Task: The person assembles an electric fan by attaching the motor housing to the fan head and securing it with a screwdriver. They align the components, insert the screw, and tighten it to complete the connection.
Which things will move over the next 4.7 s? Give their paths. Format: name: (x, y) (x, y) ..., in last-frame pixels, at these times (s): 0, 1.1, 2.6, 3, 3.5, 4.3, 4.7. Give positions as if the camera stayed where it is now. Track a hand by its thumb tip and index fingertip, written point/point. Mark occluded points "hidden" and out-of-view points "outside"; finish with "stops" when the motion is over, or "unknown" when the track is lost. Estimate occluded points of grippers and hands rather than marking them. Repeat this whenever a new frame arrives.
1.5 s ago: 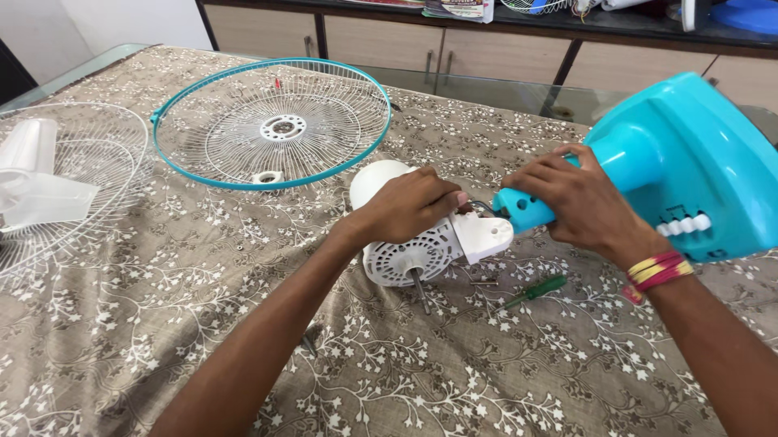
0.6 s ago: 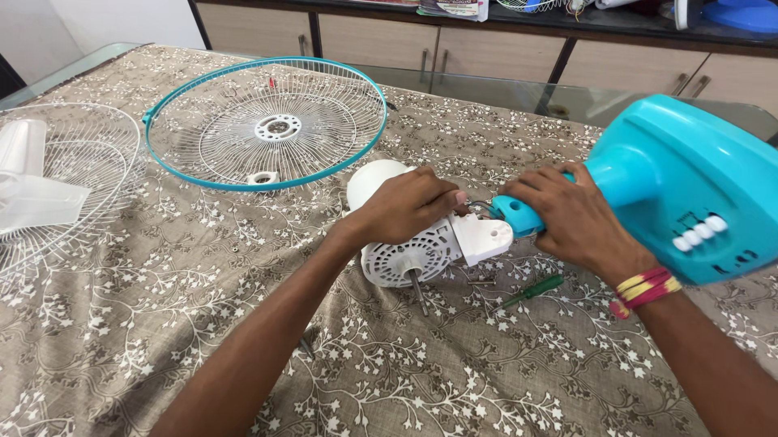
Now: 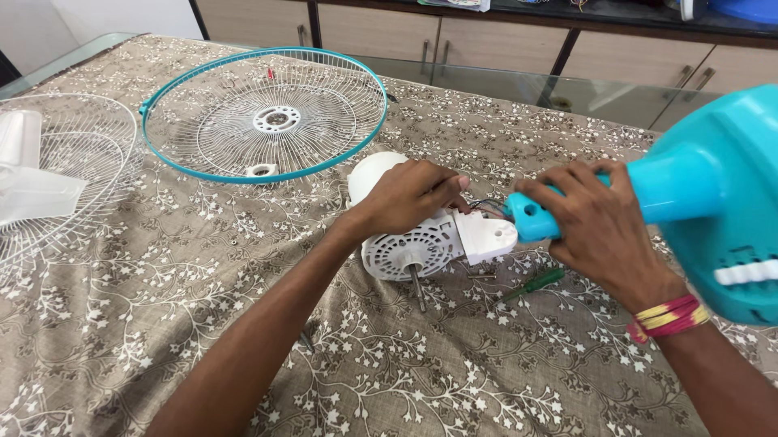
turquoise fan base with neck: (705, 185) (658, 181) (650, 173) (647, 177) (691, 222) (675, 229) (675, 229)
left hand: (469, 180)/(463, 208) (503, 174)/(481, 187) (496, 196)/(479, 210) (508, 195)/(482, 212) (511, 193)/(487, 216) (507, 171)/(490, 188) (487, 216)/(490, 213)
right hand: (555, 239)/(520, 187) (544, 191)/(518, 149) (563, 251)/(504, 210) (566, 248)/(528, 209) (565, 270)/(531, 218) (533, 262)/(514, 215) (534, 258)/(517, 214)

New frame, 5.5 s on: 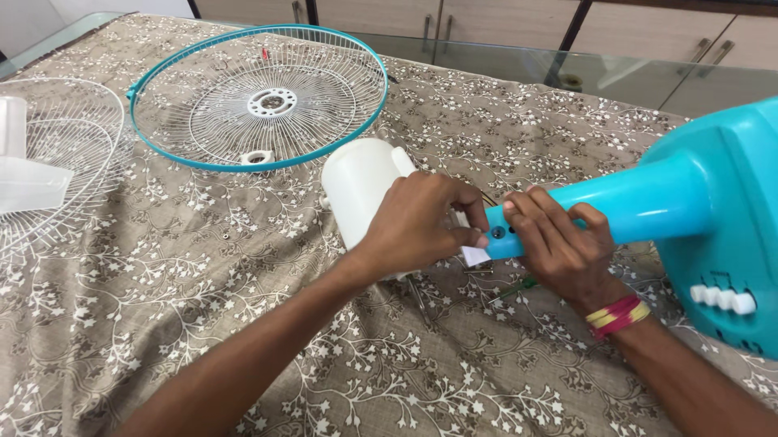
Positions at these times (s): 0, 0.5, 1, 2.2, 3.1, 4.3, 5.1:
turquoise fan base with neck: (693, 200) (685, 180) (686, 179) (661, 169) (638, 165) (642, 162) (622, 160)
white fan motor housing: (374, 209) (359, 220) (360, 219) (342, 223) (336, 223) (329, 226) (338, 226)
left hand: (482, 246)/(476, 231) (480, 245)/(471, 236) (468, 231)/(458, 221) (448, 234)/(441, 204) (442, 235)/(435, 218) (448, 234)/(441, 230) (445, 221)/(435, 215)
right hand: (518, 211)/(511, 204) (516, 215)/(507, 215) (507, 219)/(500, 213) (477, 249)/(471, 194) (459, 272)/(463, 204) (447, 261)/(465, 197) (559, 192)/(555, 225)

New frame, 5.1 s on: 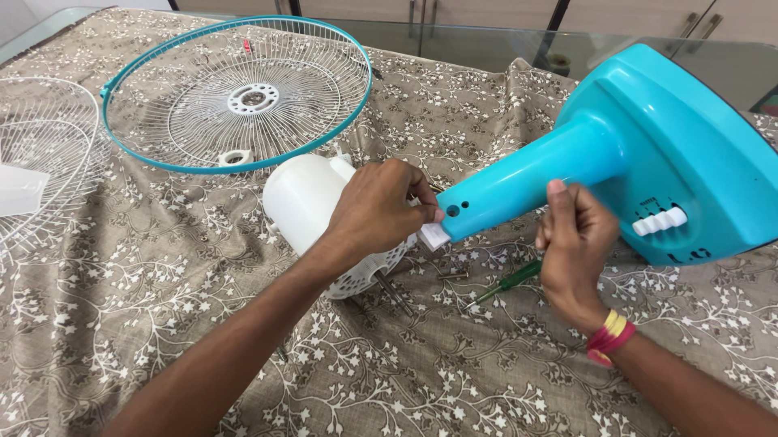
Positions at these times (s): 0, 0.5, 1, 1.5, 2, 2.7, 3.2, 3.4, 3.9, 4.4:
left hand: (438, 217)/(428, 210) (437, 218)/(427, 208) (438, 204)/(444, 188) (448, 210)/(463, 197) (440, 211)/(450, 196) (435, 168)/(448, 160) (434, 188)/(449, 191) (451, 181)/(446, 199) (475, 178)/(454, 194) (465, 203)/(445, 212)
right hand: (554, 185)/(550, 218) (489, 198)/(470, 202) (484, 202)/(470, 203) (485, 206)/(465, 205) (484, 205)/(467, 205) (483, 206)/(469, 209) (482, 206)/(469, 207) (483, 205)/(469, 203) (496, 196)/(470, 228) (459, 286)/(451, 265)

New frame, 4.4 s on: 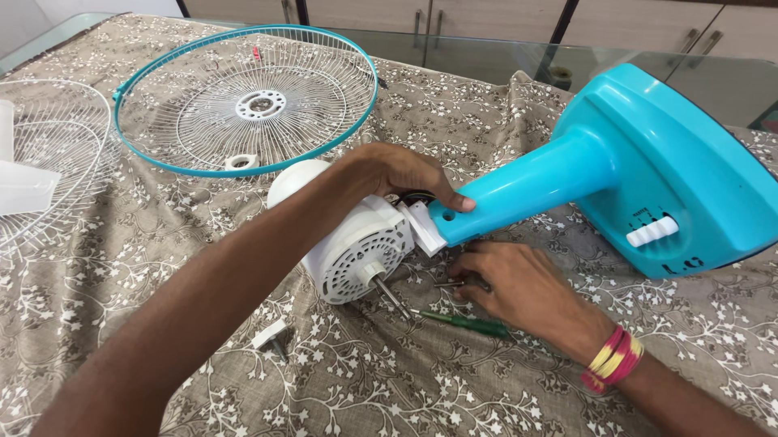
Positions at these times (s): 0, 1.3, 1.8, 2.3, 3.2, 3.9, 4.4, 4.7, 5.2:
turquoise fan base with neck: (610, 166) (613, 165) (613, 165) (610, 165) (625, 139) (613, 165) stops
green screwdriver: (464, 323) (464, 323) (464, 323) (459, 308) (488, 167) (456, 177) stops
long metal screw: (451, 285) (452, 214) stops
left hand: (471, 212)/(450, 220) (468, 172)/(457, 207) (462, 182)/(453, 207) (474, 176)/(450, 197) (474, 201)/(449, 216) (465, 200)/(469, 207) (465, 201)/(456, 210) (468, 200)/(457, 207) (473, 201)/(458, 210)
right hand: (463, 294)/(455, 273) (468, 225)/(446, 210) (451, 224)/(459, 204) (484, 337)/(473, 308) (525, 148)/(506, 127) (476, 162)/(455, 131) (459, 166)/(459, 129) (473, 175)/(449, 138) (470, 161)/(452, 118)

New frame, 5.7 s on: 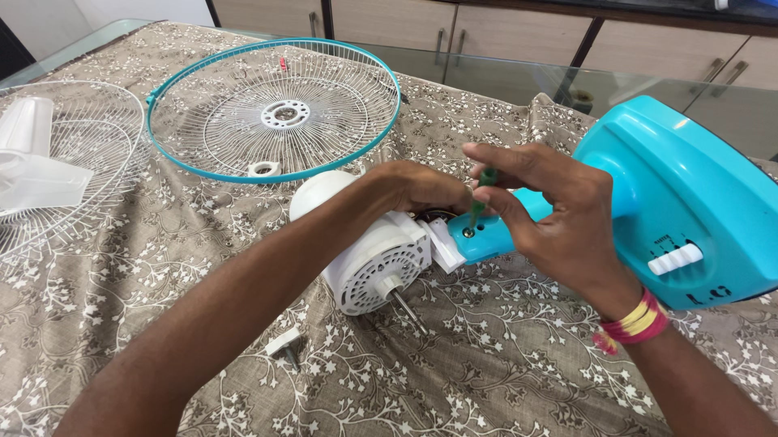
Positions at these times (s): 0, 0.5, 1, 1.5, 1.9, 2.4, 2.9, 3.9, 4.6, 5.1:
green screwdriver: (480, 200) (476, 204) (483, 201) (476, 205) (471, 200) (475, 199) (473, 198) (466, 203) (362, 395) (362, 395)
left hand: (486, 211)/(476, 220) (480, 192)/(464, 217) (476, 197)/(466, 218) (482, 194)/(469, 222) (476, 196)/(467, 217) (480, 198)/(469, 221) (479, 190)/(469, 215) (479, 190)/(471, 213) (491, 206)/(460, 224) (491, 206)/(461, 217)
right hand: (474, 191)/(466, 143) (460, 204)/(451, 162) (463, 197)/(467, 153) (463, 196)/(462, 153) (459, 201)/(458, 154) (460, 200)/(470, 138) (461, 205)/(462, 151) (494, 203)/(446, 169) (462, 369)/(442, 381) outside

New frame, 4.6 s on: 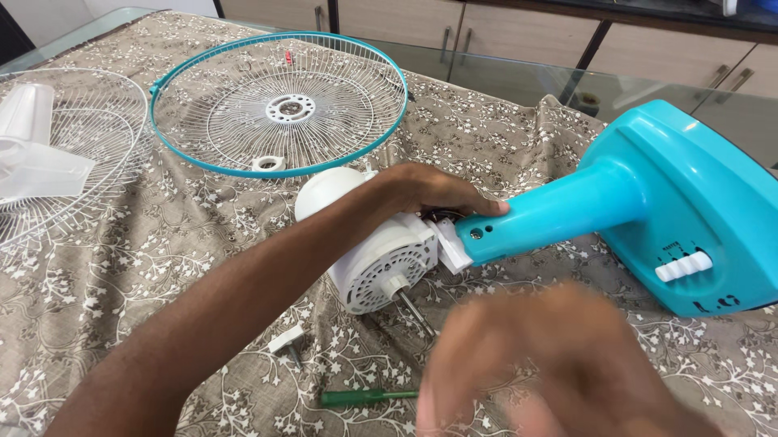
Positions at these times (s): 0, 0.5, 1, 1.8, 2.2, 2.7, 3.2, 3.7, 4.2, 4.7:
green screwdriver: (368, 397) (368, 397) (368, 397) (485, 209) (497, 191) (500, 197) (500, 200) (494, 207) stops
left hand: (503, 209)/(470, 226) (503, 210)/(471, 220) (511, 211)/(477, 220) (502, 208)/(481, 230) (498, 201)/(499, 212) (485, 209)/(477, 227) (488, 208)/(482, 219) (491, 206)/(491, 207) (493, 209)/(494, 210) (502, 212)/(489, 218)
right hand: (480, 374)/(459, 386) outside unknown

